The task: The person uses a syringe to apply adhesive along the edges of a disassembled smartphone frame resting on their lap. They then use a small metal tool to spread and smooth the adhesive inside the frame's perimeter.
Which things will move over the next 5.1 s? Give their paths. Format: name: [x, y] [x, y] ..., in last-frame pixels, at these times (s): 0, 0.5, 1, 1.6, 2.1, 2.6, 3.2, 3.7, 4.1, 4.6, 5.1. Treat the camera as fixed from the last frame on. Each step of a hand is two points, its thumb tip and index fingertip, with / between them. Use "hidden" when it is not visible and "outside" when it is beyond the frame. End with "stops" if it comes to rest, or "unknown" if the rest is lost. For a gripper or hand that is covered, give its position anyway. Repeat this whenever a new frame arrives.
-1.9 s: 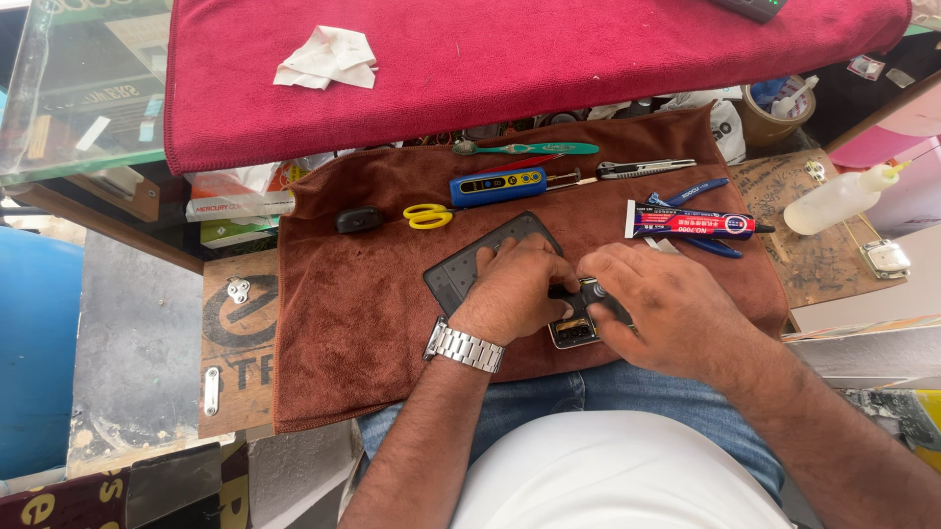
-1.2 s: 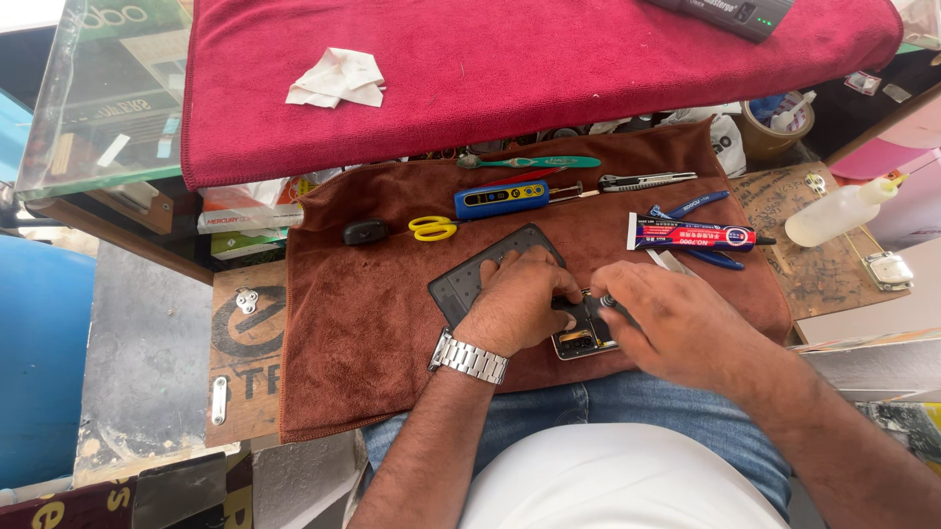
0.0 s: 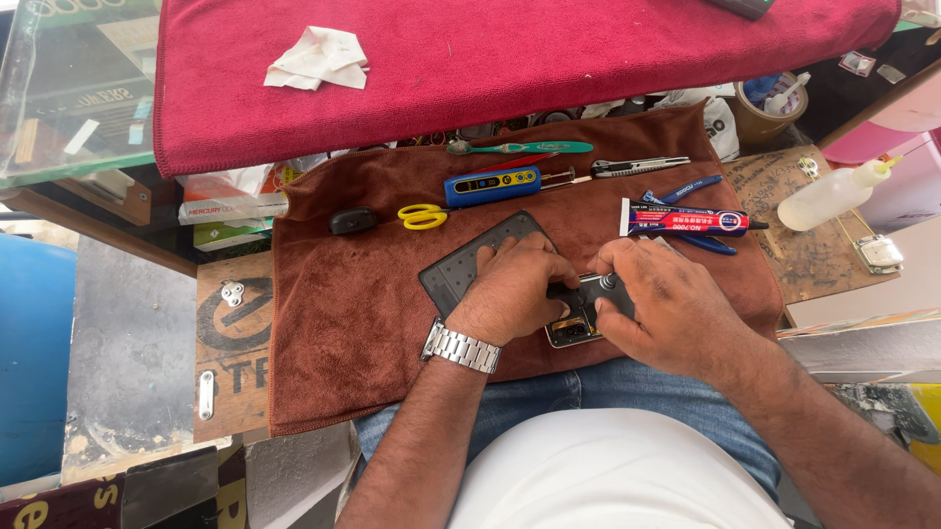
silver precision screwdriver: [603, 284] [610, 279] [635, 297] [588, 320] [578, 308] [605, 298] [606, 298] [611, 291] [610, 297] [598, 302] [583, 302]
opened smartphone frame: [600, 307] [604, 304] [602, 300] [608, 296] [603, 286] stops
left hand: [558, 320]/[572, 291] [580, 318]/[578, 298] [495, 272]/[483, 265] [589, 346]/[601, 265] [578, 332]/[581, 256] [556, 335]/[567, 271] [547, 311]/[560, 266] [577, 319]/[575, 304] [492, 268]/[490, 264] [500, 276]/[493, 260] [542, 309]/[550, 281]
right hand: [610, 303]/[606, 273] [634, 299]/[611, 263] [625, 308]/[635, 293] [590, 329]/[603, 310] [585, 310]/[598, 300] [623, 320]/[609, 286] [627, 320]/[604, 290] [638, 316]/[613, 285] [595, 308]/[601, 298] [582, 310]/[597, 299] [578, 319]/[592, 295]

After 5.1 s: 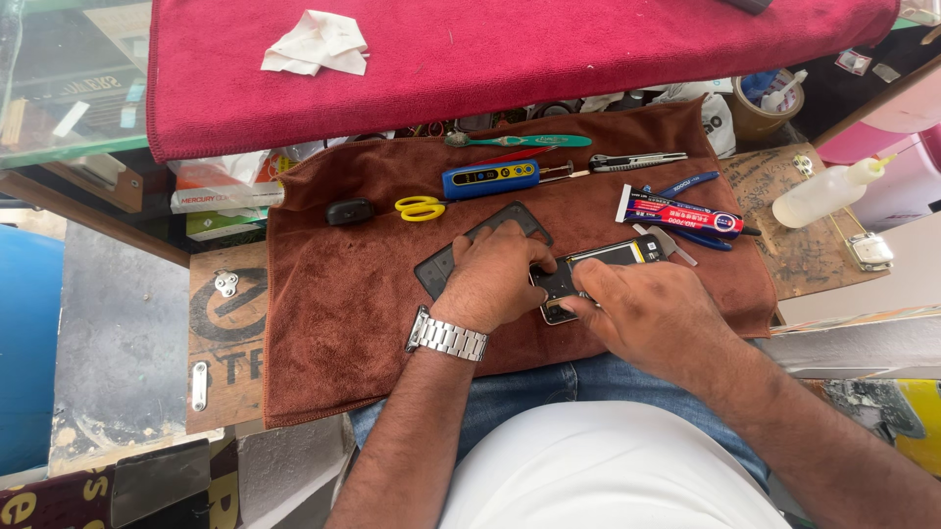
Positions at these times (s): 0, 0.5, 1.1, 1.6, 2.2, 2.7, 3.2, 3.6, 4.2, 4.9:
silver precision screwdriver: [582, 295] [585, 294] [587, 293] [589, 294] [609, 282] [620, 276] stops
left hand: [540, 302]/[549, 275] [542, 304]/[549, 276] [542, 303]/[550, 273] [541, 304]/[549, 275] [549, 326]/[566, 304] [496, 283]/[488, 269] [537, 303]/[534, 279] [561, 328]/[564, 301] [551, 313]/[555, 295] [545, 302]/[535, 292]
right hand: [576, 312]/[591, 288] [584, 312]/[586, 285] [581, 311]/[594, 291] [584, 314]/[592, 283] [602, 291]/[611, 273] [627, 254]/[637, 250] [618, 267]/[630, 259] [630, 260]/[641, 253] [622, 269]/[631, 261] [627, 260]/[637, 255]

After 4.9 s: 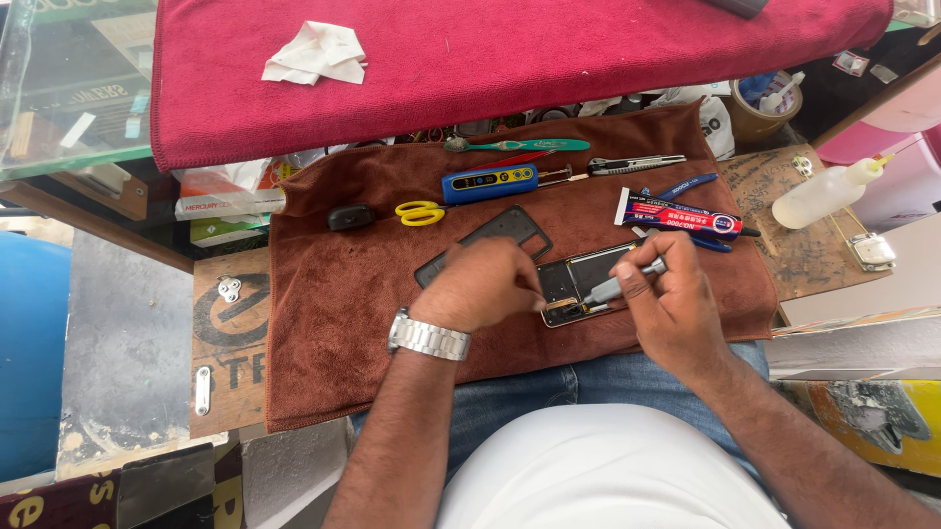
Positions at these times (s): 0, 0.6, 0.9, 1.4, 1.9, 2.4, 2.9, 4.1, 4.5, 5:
silver precision screwdriver: [615, 285] [570, 306] [565, 309] [555, 314] [567, 309] [566, 306] [678, 235] hidden hidden [706, 262]
flat metal pry tool: [656, 245] [656, 245] [656, 245] [656, 245] [656, 245] [656, 245] hidden hidden [673, 246] [601, 281]
left hand: [543, 309]/[532, 300] [403, 240]/[375, 216] [505, 276]/[487, 257] [543, 311]/[509, 289] [525, 345]/[514, 316] [533, 338]/[531, 311] [499, 286]/[494, 274] [495, 282]/[478, 269] [507, 278]/[489, 260] [504, 292]/[485, 272]
right hand: [622, 268]/[633, 262] [557, 320]/[573, 303] [549, 326]/[549, 296] [559, 326]/[557, 303] [585, 326]/[563, 294] [600, 337]/[565, 302] [676, 236]/[697, 222] [656, 252]/[667, 244] [682, 260]/[692, 262] [615, 276]/[621, 242]

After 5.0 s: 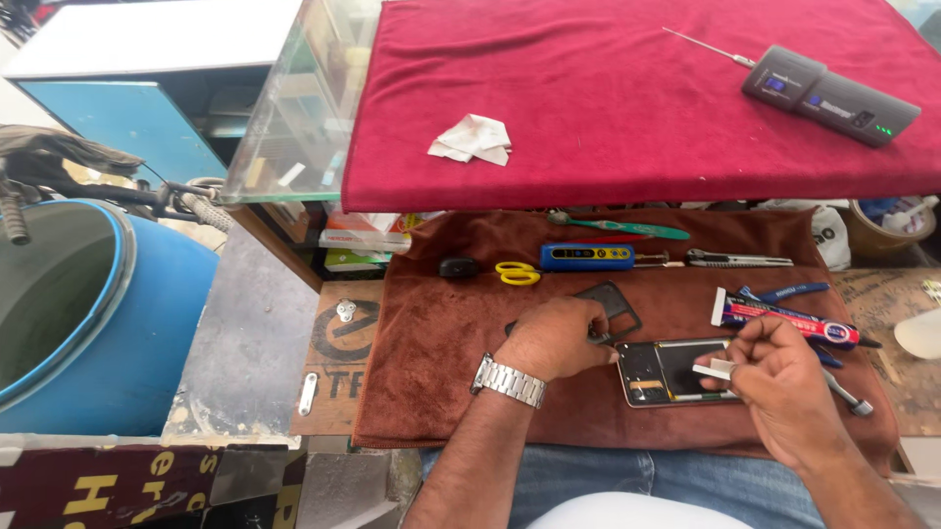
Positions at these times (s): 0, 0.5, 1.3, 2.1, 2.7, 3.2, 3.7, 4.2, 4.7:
flat metal pry tool: [716, 370] [664, 392] [670, 398] [675, 404] [674, 410] [662, 388] [790, 327] [774, 326] [774, 326]
opened smartphone frame: [685, 370] [706, 373] [703, 371] [706, 369] [709, 376] [680, 348] [728, 376] [721, 373] [721, 373]
grey electric tool with long needle: [828, 97] [828, 97] [828, 97] [828, 97] [828, 97] [828, 97] [828, 97] outside hidden
red and blue adhesive tube: [787, 320] [787, 320] [787, 320] [787, 320] [787, 320] [787, 320] [851, 320] [828, 319] [828, 319]
left hand: [612, 362]/[594, 339] [630, 369]/[629, 346] [631, 370]/[629, 345] [633, 369]/[631, 344] [640, 367]/[640, 344] [618, 381]/[628, 353] [664, 414]/[673, 409] [658, 411]/[661, 392] [664, 407]/[655, 397]
right hand: [730, 368]/[740, 334] [669, 400]/[664, 384] [661, 395]/[651, 388] [663, 401]/[652, 396] [671, 409]/[661, 398] [683, 389]/[669, 377] [805, 320]/[806, 306] [883, 96]/[939, 25] unknown

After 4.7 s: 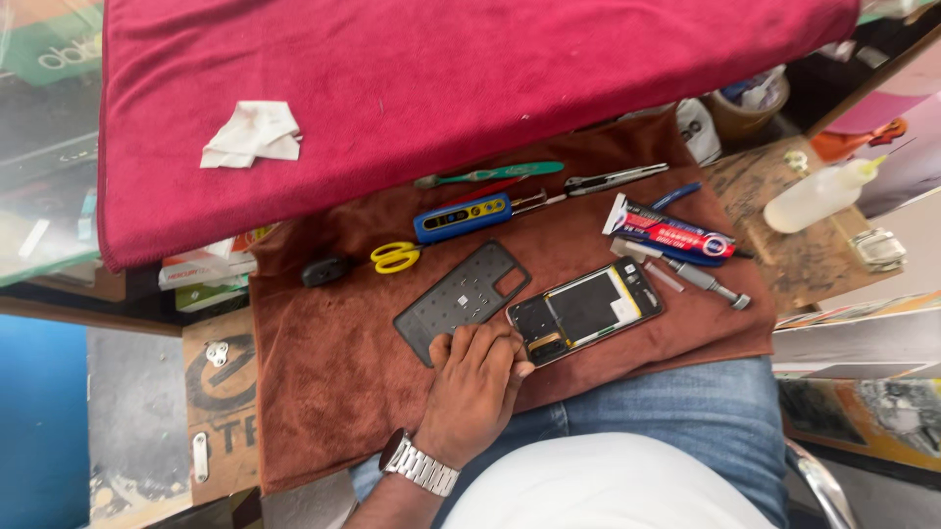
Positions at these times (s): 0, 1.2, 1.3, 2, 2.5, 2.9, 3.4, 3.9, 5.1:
silver precision screwdriver: [706, 282] [706, 282] [706, 282] [704, 244] [593, 241] [533, 268] [521, 282] [511, 285] [522, 281]
left hand: [530, 360]/[520, 352] [454, 302]/[443, 284] [455, 292]/[450, 287] [450, 249]/[440, 231] [488, 279]/[465, 252] [483, 271]/[465, 251] [515, 315]/[506, 287] [516, 313]/[512, 289] [518, 319]/[515, 289]

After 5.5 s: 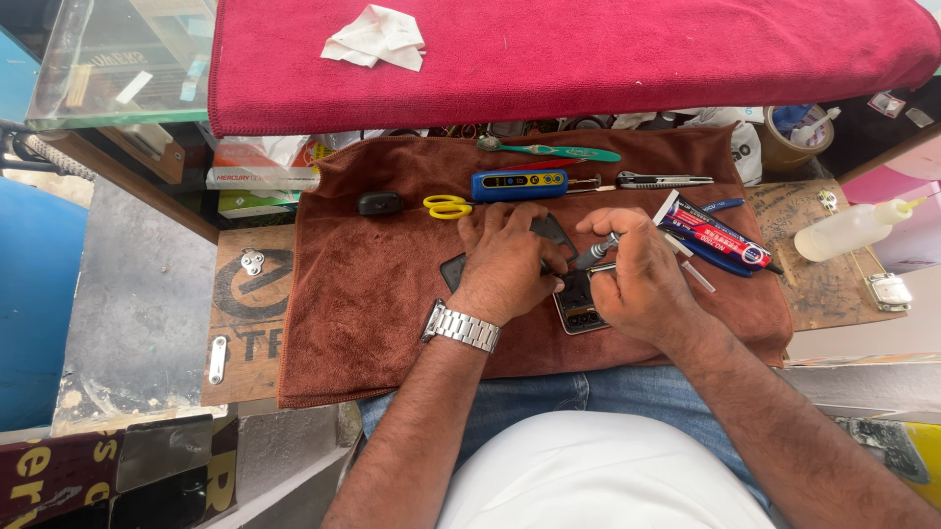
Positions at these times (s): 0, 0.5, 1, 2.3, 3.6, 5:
silver precision screwdriver: [594, 253] [597, 255] [598, 263] [582, 279] [599, 266] [585, 269]
left hand: [558, 295]/[562, 275] [554, 293]/[558, 280] [550, 297]/[560, 279] [555, 295]/[561, 282] [491, 266]/[492, 255] [519, 232]/[525, 190]
right hand: [611, 265]/[603, 228] [596, 268]/[609, 237] [592, 273]/[608, 245] [583, 292]/[598, 271] [581, 276]/[598, 253] [594, 286]/[582, 254]

